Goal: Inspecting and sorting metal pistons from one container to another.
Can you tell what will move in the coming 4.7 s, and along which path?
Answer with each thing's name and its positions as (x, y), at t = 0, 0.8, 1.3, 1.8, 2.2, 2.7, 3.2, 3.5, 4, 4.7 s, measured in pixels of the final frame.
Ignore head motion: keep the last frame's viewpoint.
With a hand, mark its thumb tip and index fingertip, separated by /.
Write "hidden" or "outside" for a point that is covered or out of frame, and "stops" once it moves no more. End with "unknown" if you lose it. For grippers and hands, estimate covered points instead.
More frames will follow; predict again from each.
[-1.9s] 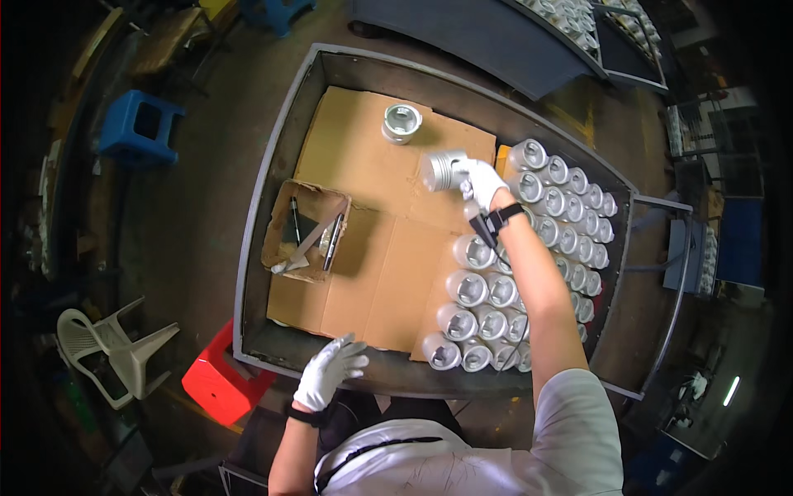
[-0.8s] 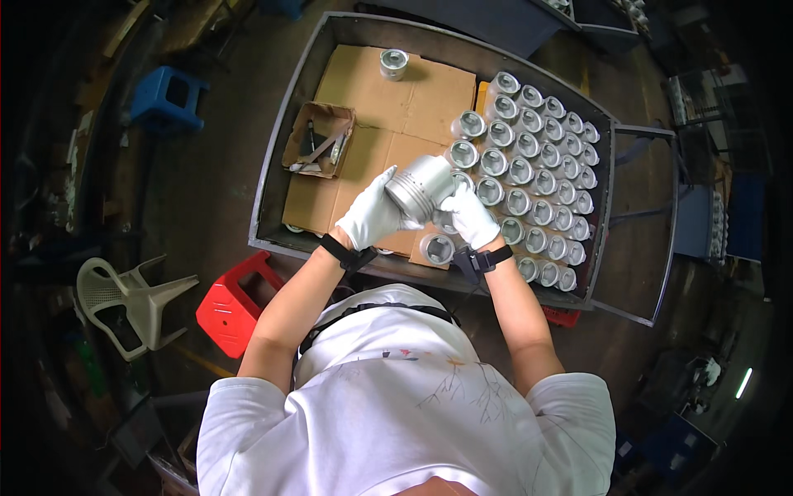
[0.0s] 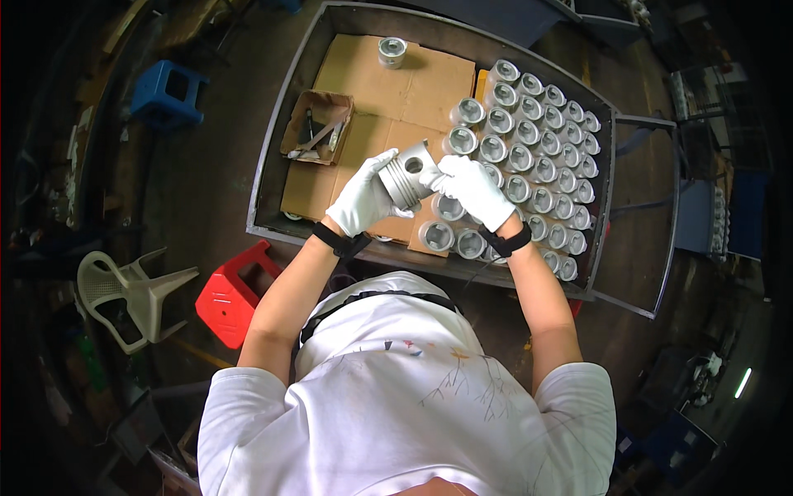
silver metal piston: (410, 175) (385, 168) (407, 192) (459, 100) (469, 83) (475, 93) stops
silver metal piston: (392, 52) (392, 52) (392, 52) (392, 52) (392, 52) (392, 52) (396, 51) (388, 65) (405, 134) (421, 168)
left hand: (388, 151)/(410, 157) (397, 197)/(398, 158) (389, 169)/(414, 179) (398, 155)/(420, 162) (363, 202)/(383, 208) (359, 208)/(377, 214) (334, 216)/(353, 218) (325, 217)/(345, 219) (363, 154)/(384, 159) (391, 150)/(413, 151)
right hand: (432, 182)/(440, 181) (458, 151)/(451, 165) (427, 191)/(439, 192) (476, 105)/(474, 112) (480, 87)/(482, 92) (487, 91)/(490, 92) (397, 61)/(398, 64) (399, 68)/(399, 70) (432, 132)/(429, 132) (441, 181)/(431, 171)

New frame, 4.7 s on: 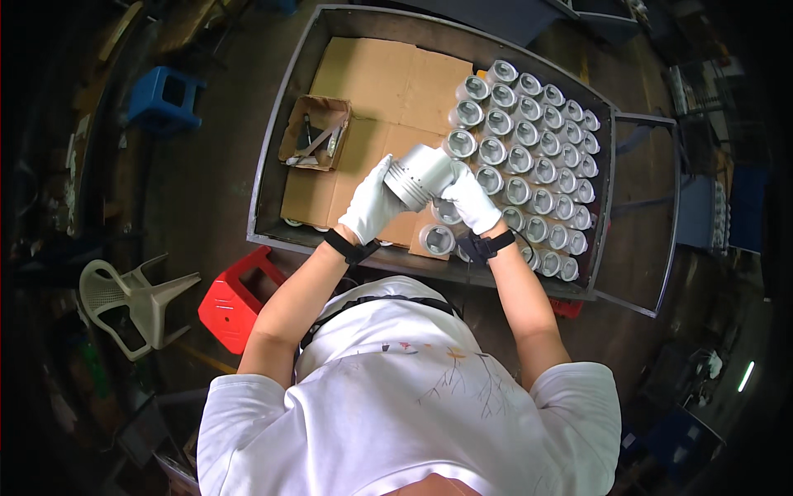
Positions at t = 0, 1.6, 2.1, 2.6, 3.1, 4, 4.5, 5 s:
silver metal piston: (419, 176) (391, 178) (399, 176) (404, 174) (402, 179) (399, 189) (376, 183) (390, 201)
left hand: (388, 158)/(410, 157) (375, 155)/(403, 162) (390, 159)/(424, 177) (383, 153)/(418, 162) (381, 159)/(412, 166) (380, 165)/(399, 172) (378, 173)/(394, 169) (389, 175)/(405, 191)
right hand: (439, 187)/(429, 177) (442, 157)/(440, 160) (429, 178)/(422, 174) (423, 163)/(427, 162) (423, 154)/(426, 167) (424, 151)/(424, 170) (444, 151)/(437, 165) (407, 195)/(400, 179)

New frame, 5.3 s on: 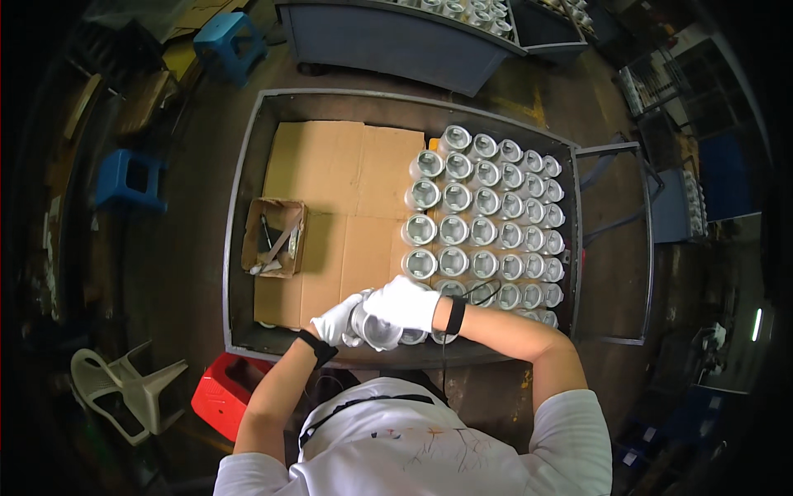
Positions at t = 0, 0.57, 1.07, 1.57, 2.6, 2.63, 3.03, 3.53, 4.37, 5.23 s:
silver metal piston: (377, 324) (418, 131) (428, 138) stops
left hand: (364, 295)/(382, 305) (346, 288)/(346, 297) (348, 289)/(343, 296) (345, 290)/(338, 296) (340, 273)/(336, 281) (339, 273)/(333, 280) (342, 270)/(335, 273) (454, 376)/(457, 367) (654, 428)/(657, 423) (443, 478)/(444, 476)
right hand: (379, 309)/(383, 307) (426, 128)/(434, 133) (437, 136)/(442, 139) (434, 137)/(437, 141) (491, 410)/(485, 402) (486, 422)/(481, 414) outside outside outside outside

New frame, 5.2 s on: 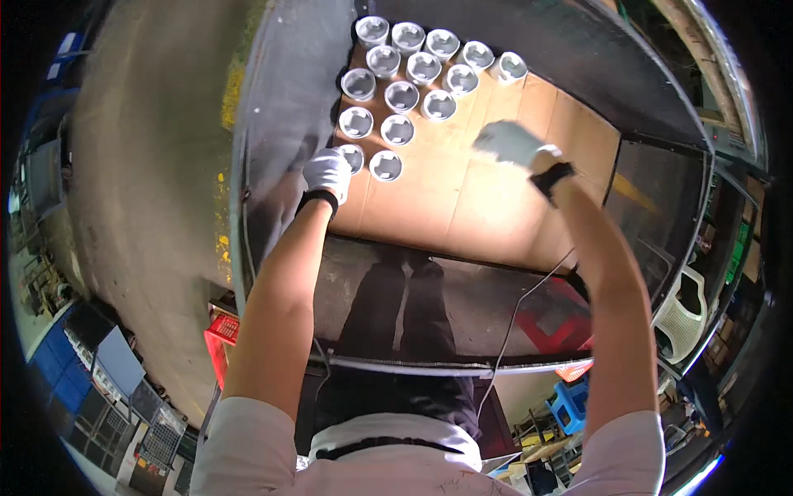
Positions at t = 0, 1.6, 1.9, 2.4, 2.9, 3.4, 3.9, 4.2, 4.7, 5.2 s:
pair of silver pistons: (352, 140) (343, 160) (376, 212) (388, 403) (445, 476) (487, 456) (484, 440) (481, 442) (481, 436) (480, 429)
pair of silver pistons: (392, 148) (422, 232) (477, 274) (517, 309) (420, 461) (451, 471) (453, 447) (453, 448) (460, 441) (461, 442)
left hand: (342, 162)/(339, 160) (345, 143)/(344, 148) (366, 196)/(369, 197) (394, 424)/(391, 403) (442, 482)/(432, 477) (486, 460)/(484, 457) (486, 442)/(487, 441) (479, 446)/(480, 442) (478, 439)/(479, 439) (477, 432)/(477, 430)
right hand: (482, 155)/(479, 145) (427, 227)/(420, 220) (475, 268)/(476, 270) (532, 304)/(522, 304) (413, 454)/(416, 452) (442, 468)/(444, 468) (450, 445)/(449, 442) (452, 447)/(450, 442) (461, 439)/(459, 435) (463, 441)/(459, 436)

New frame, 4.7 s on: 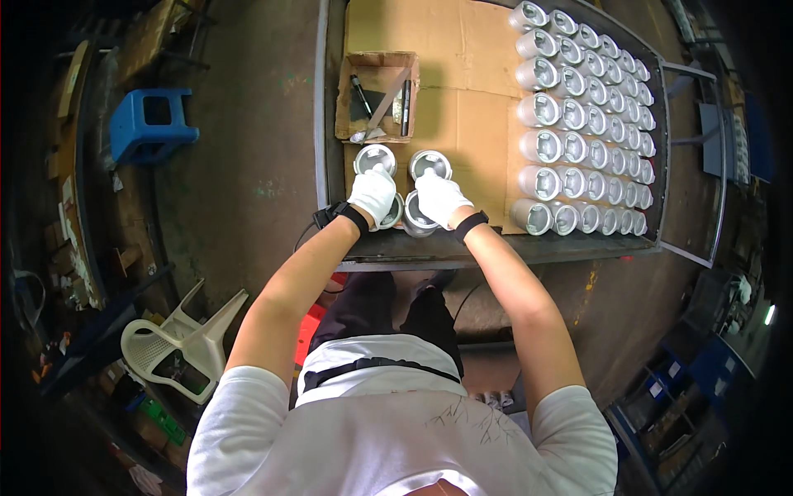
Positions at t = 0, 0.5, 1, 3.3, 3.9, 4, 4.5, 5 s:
left hand: (383, 183)/(378, 177) (385, 189)/(381, 183) (395, 203)/(390, 206) (602, 473)/(599, 473) (497, 405)/(498, 403) (493, 401)/(493, 401) (487, 397)/(486, 395) (483, 398)/(481, 399)
right hand: (424, 191)/(424, 191) (420, 190)/(421, 184) (402, 122)/(414, 128) outside (472, 415)/(469, 414) (474, 406)/(471, 408) (471, 396)/(469, 396) (466, 403)/(465, 403)

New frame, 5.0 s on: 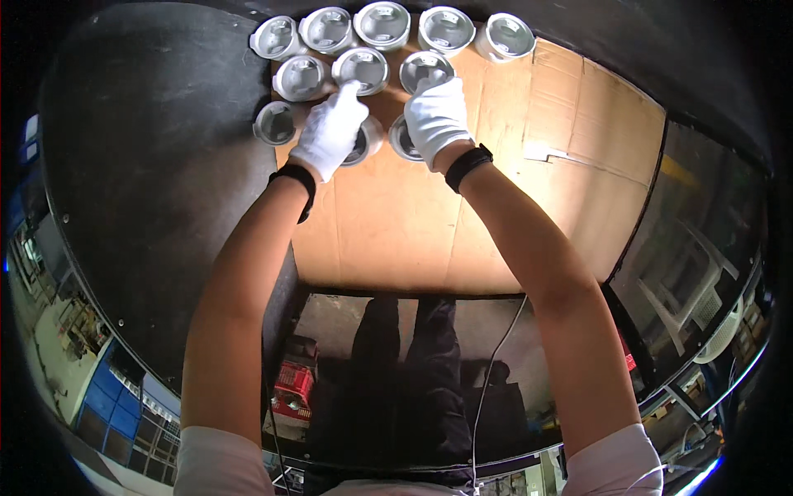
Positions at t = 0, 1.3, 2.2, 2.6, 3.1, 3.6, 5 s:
pair of silver pistons: (356, 105) outside outside outside (490, 469) (492, 461) hidden
pair of silver pistons: (420, 105) (538, 473) outside outside (472, 470) (475, 461) hidden
left hand: (353, 109)/(355, 91) (328, 495)/(334, 487) outside (494, 487)/(494, 484) (490, 460)/(490, 457) (491, 452)/(491, 449) outside
right hand: (417, 92)/(418, 84) (547, 449)/(556, 440) outside (455, 495)/(453, 493) (470, 463)/(468, 460) (474, 453)/(473, 450) (518, 466)/(521, 453)

